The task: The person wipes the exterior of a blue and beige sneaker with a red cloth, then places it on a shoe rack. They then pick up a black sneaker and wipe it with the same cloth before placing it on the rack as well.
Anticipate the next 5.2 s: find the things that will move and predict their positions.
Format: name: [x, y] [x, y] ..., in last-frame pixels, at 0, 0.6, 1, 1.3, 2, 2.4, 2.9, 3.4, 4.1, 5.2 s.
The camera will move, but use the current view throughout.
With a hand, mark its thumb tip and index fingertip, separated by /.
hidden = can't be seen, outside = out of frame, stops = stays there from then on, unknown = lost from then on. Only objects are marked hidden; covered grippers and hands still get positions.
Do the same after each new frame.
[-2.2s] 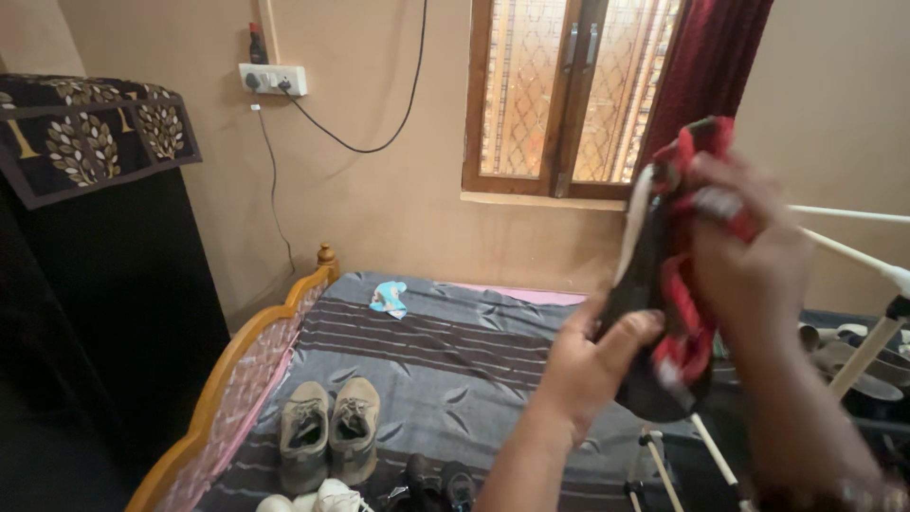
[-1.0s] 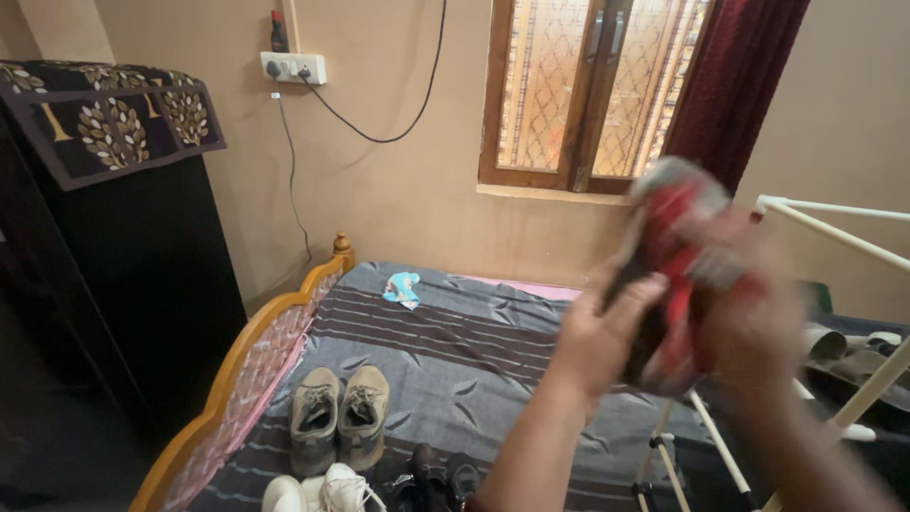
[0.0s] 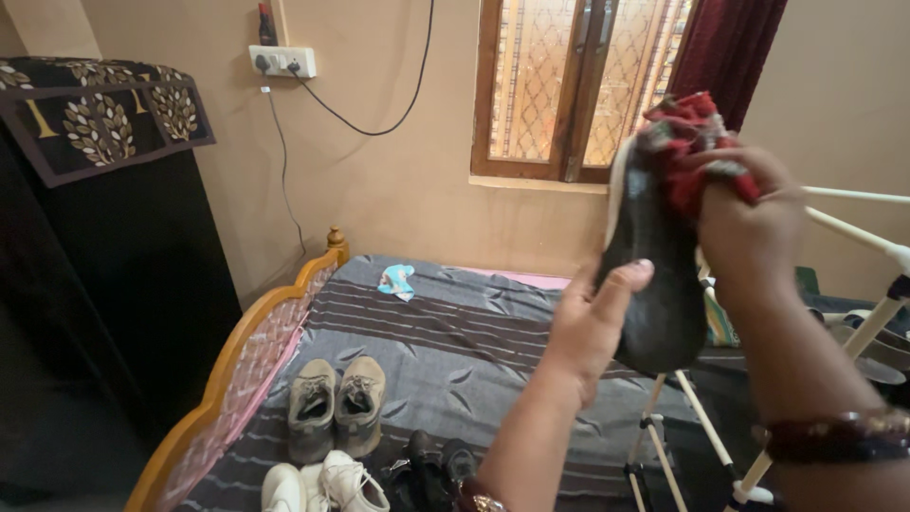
black sneaker with teal accents: [654, 256] [628, 265] [613, 226] [665, 302] [620, 246] [682, 319] [675, 325] [684, 359] [588, 353] [610, 337]
red patterned cloth: [697, 154] [687, 231] [603, 301] [716, 161] [561, 344] [737, 204] [732, 212] [710, 148] [568, 273] [597, 169]
left hand: [627, 267]/[629, 246] [612, 252]/[587, 229] [583, 237]/[614, 240] [611, 270]/[636, 268] [566, 268]/[612, 269] [624, 282]/[650, 303] [628, 289]/[650, 282] [630, 300]/[652, 311] [540, 280]/[603, 287] [567, 280]/[593, 282]
right hand: [691, 189]/[673, 169] [656, 262]/[687, 223] [623, 341]/[630, 308] [700, 212]/[689, 202] [615, 313]/[614, 265] [735, 226]/[724, 205] [717, 232]/[713, 206] [689, 200]/[675, 177] [603, 320]/[573, 266] [607, 225]/[593, 185]

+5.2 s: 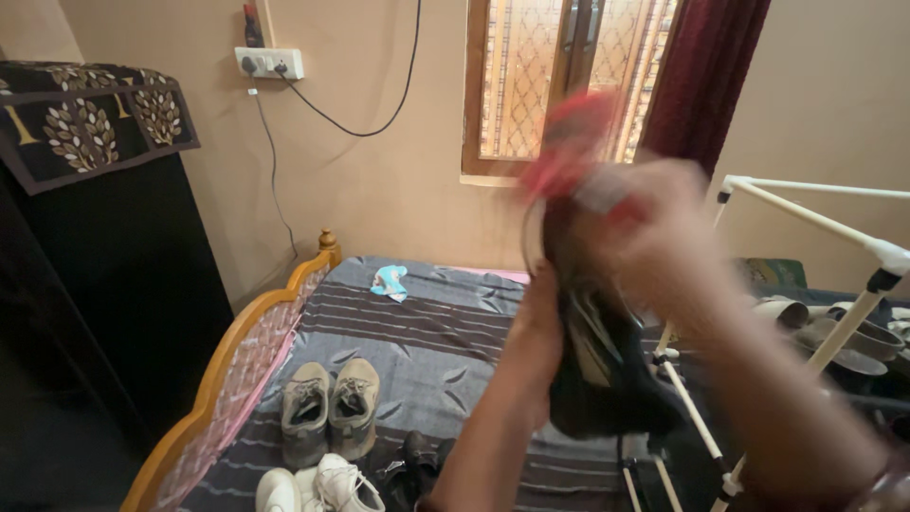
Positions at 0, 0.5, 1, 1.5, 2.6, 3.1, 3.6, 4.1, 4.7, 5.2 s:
black sneaker with teal accents: [597, 327] [487, 271] [561, 293] [618, 280] [619, 312] [632, 310] [605, 296] [615, 301] [682, 293] [624, 258]
red patterned cloth: [580, 159] [586, 320] [629, 242] [697, 259] [753, 214] [720, 205] [711, 219] [734, 252] [799, 292] [601, 311]
left hand: [554, 271]/[582, 274] [432, 265]/[491, 231] [478, 262]/[573, 249] [620, 275]/[580, 252] [539, 296]/[563, 292] [579, 290]/[590, 280] [527, 276]/[552, 276] [528, 285]/[576, 294] [698, 354]/[638, 285] [569, 296]/[601, 283]
right hand: [591, 214]/[576, 175] [574, 332]/[586, 307] [627, 266]/[616, 253] [680, 294]/[680, 287] [724, 240]/[721, 230] [691, 239]/[706, 215] [688, 249]/[704, 224] [700, 296]/[725, 281] [723, 279]/[744, 275] [583, 364]/[591, 321]

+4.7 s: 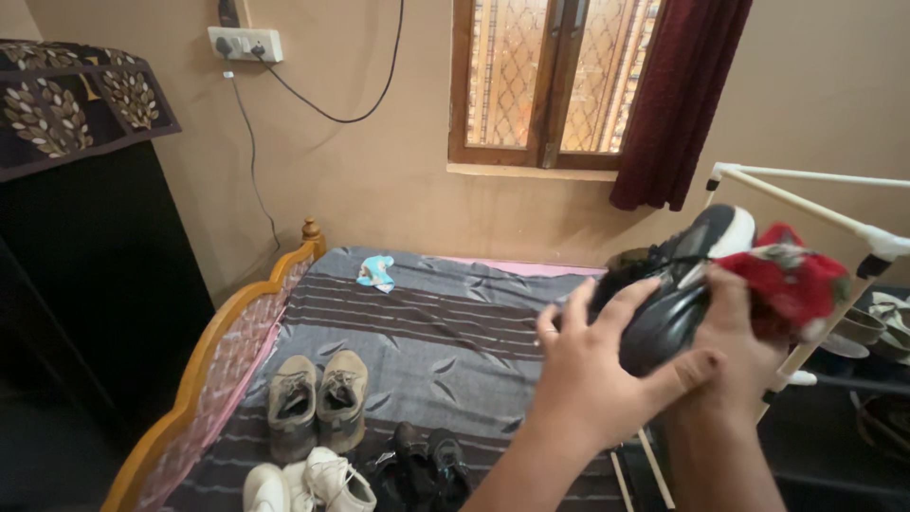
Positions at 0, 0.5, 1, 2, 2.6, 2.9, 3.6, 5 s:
black sneaker with teal accents: [668, 284] [610, 250] [570, 239] [597, 289] [596, 247] [592, 294] [585, 274] [601, 322]
red patterned cloth: [782, 282] [588, 305] [563, 315] [614, 227] [553, 300] [661, 184] [543, 361] [611, 209]
left hand: [685, 346]/[624, 277] [556, 290]/[587, 275] [520, 275]/[535, 245] [556, 284]/[574, 252] [538, 304]/[559, 271] [519, 294]/[585, 289] [559, 288]/[604, 286] [540, 299]/[588, 314]
right hand: [709, 270]/[728, 266] [570, 359]/[578, 315] [577, 348]/[569, 328] [634, 266]/[616, 242] [607, 300]/[593, 291] [648, 229]/[653, 202] [610, 336]/[603, 327] [610, 240]/[601, 211]

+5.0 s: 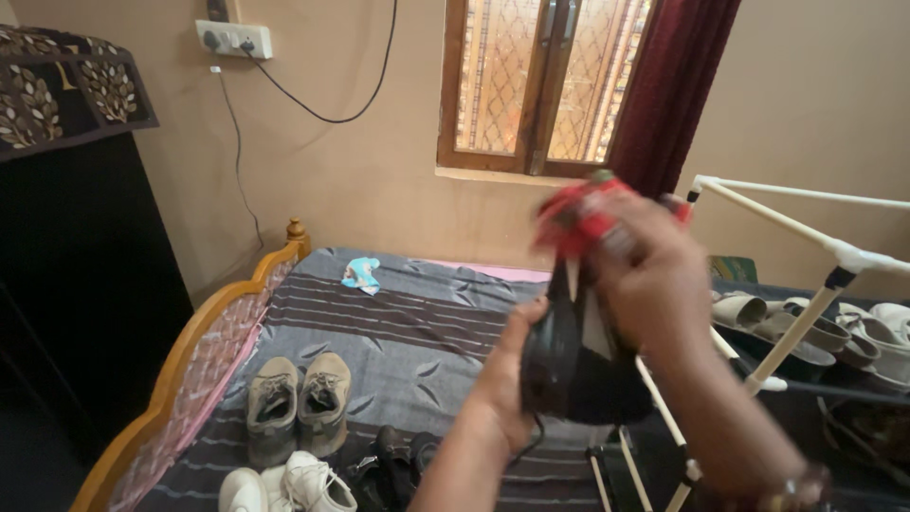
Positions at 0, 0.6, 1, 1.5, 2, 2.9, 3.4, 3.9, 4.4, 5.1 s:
black sneaker with teal accents: [586, 327] [578, 312] [453, 233] [540, 277] [549, 244] [575, 332] [533, 313] [535, 327] [546, 340] [552, 354]
red patterned cloth: [597, 216] [595, 229] [521, 252] [612, 269] [529, 336] [656, 218] [596, 210] [597, 193] [601, 192] [543, 209]
left hand: [527, 304]/[573, 319] [529, 288]/[594, 312] [475, 249]/[545, 225] [486, 256]/[524, 253] [508, 275]/[540, 279] [519, 317]/[552, 332] [476, 300]/[519, 305] [483, 333]/[512, 311] [504, 344]/[528, 301] [532, 341]/[536, 290]
right hand: [596, 246]/[587, 218] [590, 248]/[586, 248] [524, 285]/[546, 257] [602, 273]/[608, 259] [528, 369]/[540, 330] [646, 239]/[640, 212] [587, 237]/[586, 218] [592, 215]/[584, 189] [583, 206]/[568, 192] [548, 244]/[529, 251]

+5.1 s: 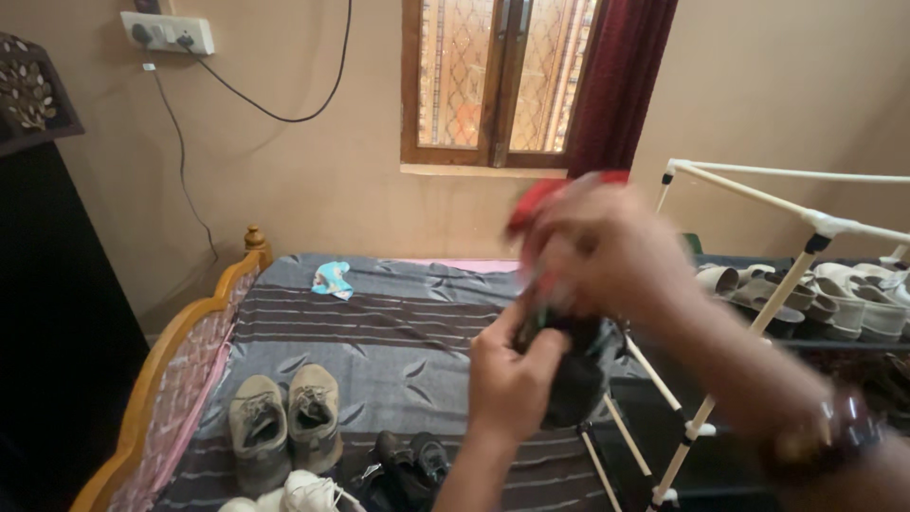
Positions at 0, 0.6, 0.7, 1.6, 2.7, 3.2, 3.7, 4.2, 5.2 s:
black sneaker with teal accents: [576, 348] [585, 336] [572, 371] [569, 278] [649, 254] [667, 296] [676, 289] [656, 298] [612, 321]
red patterned cloth: [557, 206] [586, 196] [523, 253] [644, 259] [652, 306] [718, 179] [753, 163] [725, 170] [646, 225]
left hand: [557, 337]/[552, 286] [560, 357]/[553, 295] [551, 350]/[546, 292] [520, 281]/[542, 284] [600, 297]/[586, 275] [635, 314]/[612, 280] [631, 312]/[613, 282] [612, 307]/[599, 285] [640, 358]/[618, 290]
right hand: [565, 241]/[544, 249] [566, 232]/[567, 242] [534, 280]/[548, 288] [645, 242]/[603, 241] [638, 326]/[643, 307] [719, 197]/[703, 170] [735, 178]/[720, 145] [702, 202]/[690, 167] [661, 275]/[637, 276]

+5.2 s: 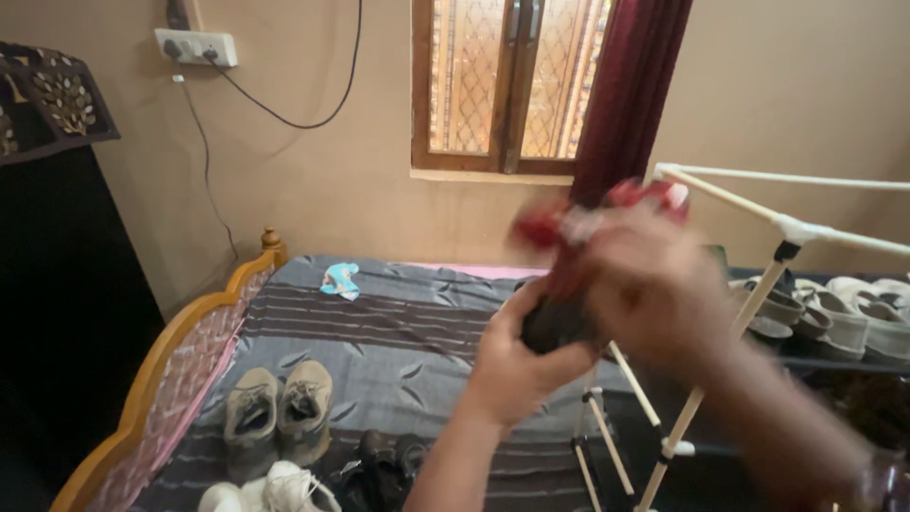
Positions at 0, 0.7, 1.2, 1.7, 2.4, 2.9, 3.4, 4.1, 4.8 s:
black sneaker with teal accents: [569, 316] [630, 297] [632, 297] [594, 282] [573, 261] [608, 293] [646, 336] [626, 359] [505, 278]
red patterned cloth: [597, 220] [695, 193] [717, 198] [694, 228] [599, 339] [563, 323] [694, 224] [623, 201] [528, 328]
left hand: [590, 352]/[579, 286] [619, 378]/[599, 294] [614, 359]/[598, 296] [520, 298]/[573, 292] [552, 284]/[552, 279] [561, 301]/[607, 313] [592, 296]/[627, 316] [548, 301]/[612, 328] [515, 284]/[559, 278]
right hand: [611, 271]/[588, 271] [703, 213]/[680, 214] [707, 205]/[695, 196] [666, 239]/[714, 204] [611, 361]/[600, 306] [614, 312]/[581, 296] [666, 244]/[699, 208] [620, 233]/[603, 211] [555, 319]/[536, 279]

